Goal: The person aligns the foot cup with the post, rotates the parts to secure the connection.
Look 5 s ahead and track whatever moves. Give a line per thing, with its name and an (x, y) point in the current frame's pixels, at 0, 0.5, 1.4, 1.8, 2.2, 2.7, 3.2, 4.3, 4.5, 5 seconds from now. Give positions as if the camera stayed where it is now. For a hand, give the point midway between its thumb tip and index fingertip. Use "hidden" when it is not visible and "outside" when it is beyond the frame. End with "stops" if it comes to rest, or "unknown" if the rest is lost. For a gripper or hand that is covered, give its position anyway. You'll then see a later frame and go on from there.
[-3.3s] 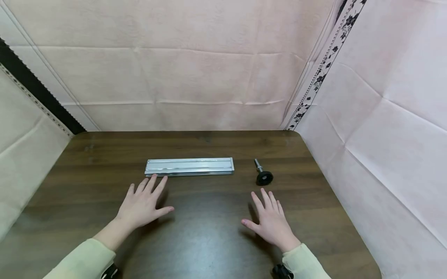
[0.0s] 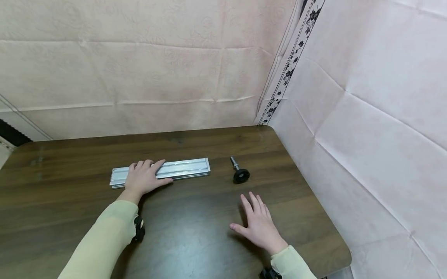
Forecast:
silver aluminum post: (161, 171) (161, 171) (160, 173) (162, 176) (161, 178) (160, 183) (157, 190) (154, 193) stops
left hand: (166, 170) (166, 171) (166, 172) (166, 175) (163, 178) (161, 183) (157, 191) (153, 194) stops

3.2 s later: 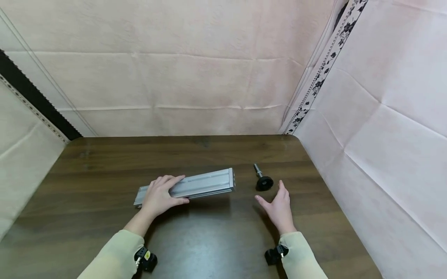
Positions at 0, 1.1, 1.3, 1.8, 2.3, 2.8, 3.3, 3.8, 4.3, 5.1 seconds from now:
left hand: (185, 188) (181, 191) (180, 192) (180, 193) (179, 193) (179, 193) (177, 194) stops
right hand: (268, 189) (268, 183) (267, 183) (267, 182) (266, 181) (263, 181) (264, 181) (269, 182) (271, 178) (273, 174)

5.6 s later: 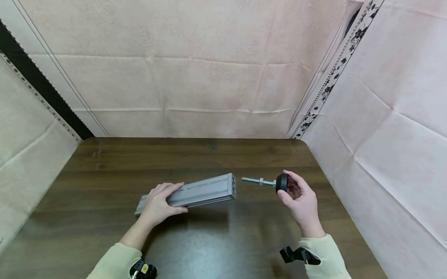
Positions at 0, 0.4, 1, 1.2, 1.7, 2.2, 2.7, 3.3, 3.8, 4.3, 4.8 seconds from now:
black foot cup with threaded bolt: (273, 183) (268, 186) (263, 185) (262, 184) (261, 183) (262, 184) (263, 184) (264, 186) stops
right hand: (280, 181) (275, 183) (269, 181) (268, 178) (267, 176) (267, 177) (271, 176) (269, 178) (269, 179) (270, 182) (271, 188)

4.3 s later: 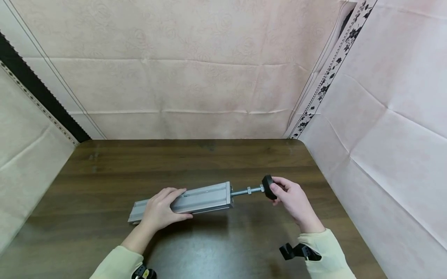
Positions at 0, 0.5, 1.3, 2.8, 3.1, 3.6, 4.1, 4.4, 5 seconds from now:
right hand: (267, 182) (269, 189) (267, 188) (270, 193) (268, 190) (268, 189) (270, 189) (270, 198) (268, 190)

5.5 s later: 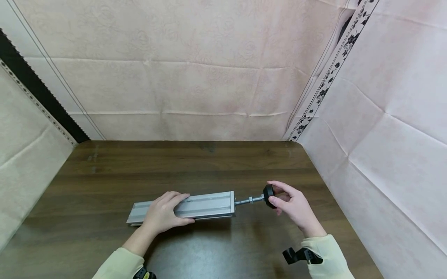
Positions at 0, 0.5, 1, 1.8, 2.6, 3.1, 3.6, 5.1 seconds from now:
right hand: (266, 190) (267, 187) (266, 190) (267, 190) (269, 197) (270, 203) stops

